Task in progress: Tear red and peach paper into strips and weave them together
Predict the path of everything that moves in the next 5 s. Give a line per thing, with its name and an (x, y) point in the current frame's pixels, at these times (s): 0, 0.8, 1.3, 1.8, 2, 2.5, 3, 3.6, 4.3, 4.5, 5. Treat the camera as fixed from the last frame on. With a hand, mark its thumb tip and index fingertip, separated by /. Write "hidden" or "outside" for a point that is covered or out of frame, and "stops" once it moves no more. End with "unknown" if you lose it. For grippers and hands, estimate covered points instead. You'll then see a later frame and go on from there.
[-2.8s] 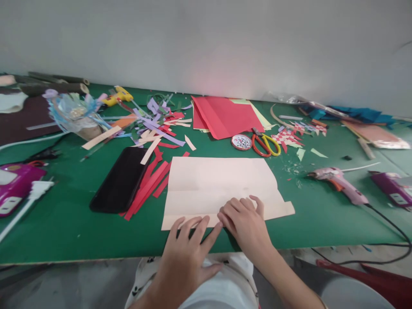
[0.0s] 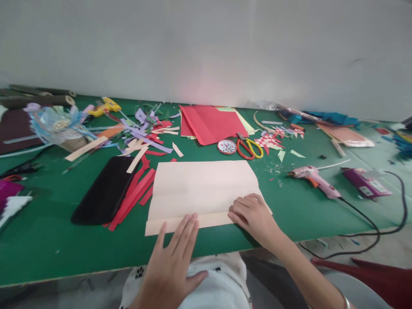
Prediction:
peach paper sheet: (205, 194) (204, 194) (204, 193) (204, 194) (205, 194) (206, 194) (205, 194) (207, 193) (196, 192) stops
left hand: (213, 268)/(204, 224) (237, 267)/(231, 221) (234, 270)/(232, 221) (211, 271)/(215, 223) (199, 273)/(203, 225) (198, 271)/(202, 226) (192, 272)/(196, 225) (157, 271)/(160, 228) (229, 236)/(230, 213) (237, 249)/(233, 214) unknown
right hand: (229, 210)/(235, 217) (246, 210)/(252, 216) (247, 210)/(254, 216) (260, 208)/(266, 216) (262, 209)/(264, 209) (203, 280)/(200, 226) (255, 245)/(254, 211) (258, 235)/(252, 211) (247, 212)/(245, 209) (246, 208)/(248, 213) (244, 206)/(248, 210)

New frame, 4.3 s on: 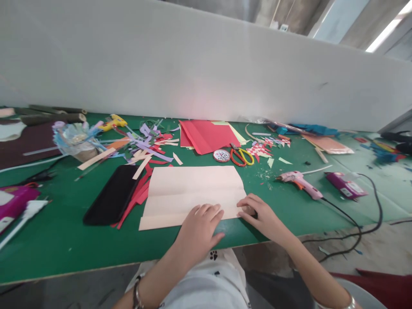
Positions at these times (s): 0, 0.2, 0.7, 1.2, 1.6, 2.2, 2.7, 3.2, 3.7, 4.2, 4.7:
left hand: (224, 233)/(225, 213) (231, 244)/(228, 214) unknown
right hand: (240, 211)/(239, 210) (239, 209)/(242, 213) (238, 207)/(242, 212) (238, 207)/(242, 211) (239, 205)/(241, 210) (206, 260)/(201, 218) unknown

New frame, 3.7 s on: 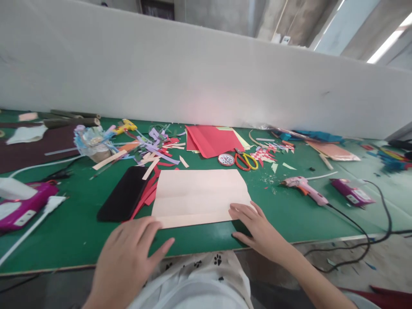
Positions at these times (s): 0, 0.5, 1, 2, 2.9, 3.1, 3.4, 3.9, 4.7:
left hand: (171, 240)/(164, 227) (207, 213)/(204, 218) (197, 215)/(201, 215) (197, 232)/(204, 215) (203, 216)/(203, 218) (208, 207)/(206, 210) (189, 208)/(188, 215) (153, 216)/(152, 220) (191, 216)/(184, 225)
right hand: (235, 231)/(227, 213) (229, 204)/(227, 209) (217, 208)/(218, 211) (233, 204)/(235, 204) (242, 205)/(238, 206) (221, 210)/(218, 211) (222, 210)/(218, 210) (222, 211)/(218, 210) (203, 213)/(202, 217)

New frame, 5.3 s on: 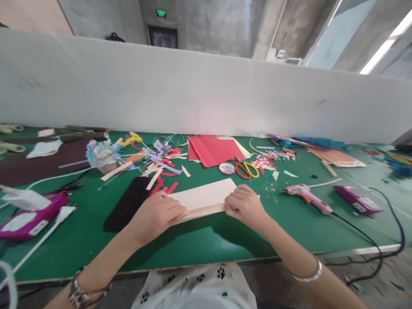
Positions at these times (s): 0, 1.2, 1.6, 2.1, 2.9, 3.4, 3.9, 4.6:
peach paper sheet: (202, 200) (168, 207) (203, 194) (205, 163) (198, 229) (204, 226) (206, 227) (206, 200)
left hand: (185, 211)/(183, 218) (206, 198)/(199, 202) (172, 182)/(165, 191) (137, 177)/(147, 184) (179, 178)/(187, 178) (192, 174)/(195, 147) (201, 185)/(191, 179) (182, 163)/(179, 167)
right hand: (230, 201)/(231, 209) (209, 199)/(215, 204) (230, 186)/(230, 193) (253, 171)/(244, 177) (221, 183)/(215, 189) (213, 180)/(212, 174) (210, 200)/(208, 185) (225, 168)/(224, 171)

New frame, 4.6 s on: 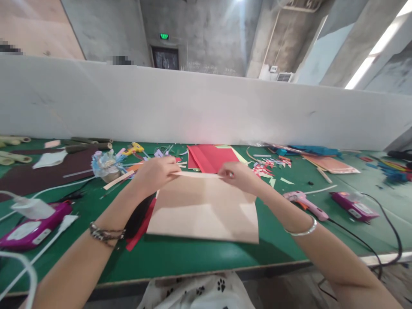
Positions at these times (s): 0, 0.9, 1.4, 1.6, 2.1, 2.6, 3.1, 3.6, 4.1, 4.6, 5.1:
left hand: (182, 171)/(179, 176) (183, 234)/(184, 238) (183, 227)/(175, 236) (182, 228)/(175, 236) (175, 227)/(179, 231) (198, 277)/(203, 229) (165, 283)/(173, 234) (163, 282)/(173, 235) (145, 278)/(159, 240) (157, 269)/(161, 245) (155, 266)/(159, 246)
right hand: (222, 176)/(221, 179) (221, 233)/(219, 235) (225, 222)/(232, 230) (230, 216)/(232, 224) (229, 217)/(233, 223) (230, 217)/(233, 223) (213, 231)/(209, 212) (222, 256)/(213, 224) (251, 251)/(243, 222) (165, 286)/(166, 241) (230, 242)/(219, 228)

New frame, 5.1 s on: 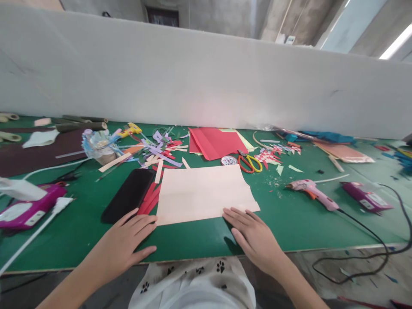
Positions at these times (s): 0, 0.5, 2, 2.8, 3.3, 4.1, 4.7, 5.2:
peach paper sheet: (203, 194) (204, 194) (239, 184) (195, 141) (205, 174) (211, 191) (209, 197) (211, 187)
left hand: (153, 250)/(158, 230) (153, 246)/(160, 228) (186, 94)/(189, 91) (165, 86)/(165, 91) (185, 104)/(184, 121) (209, 117)/(201, 132) (201, 117)/(192, 131) (195, 117)/(187, 131)
right hand: (232, 230)/(221, 215) (262, 214)/(254, 208) (225, 115)/(217, 124) (212, 154)/(230, 154) (206, 131)/(209, 151) (211, 119)/(218, 135) (203, 122)/(212, 136) (206, 122)/(210, 136)

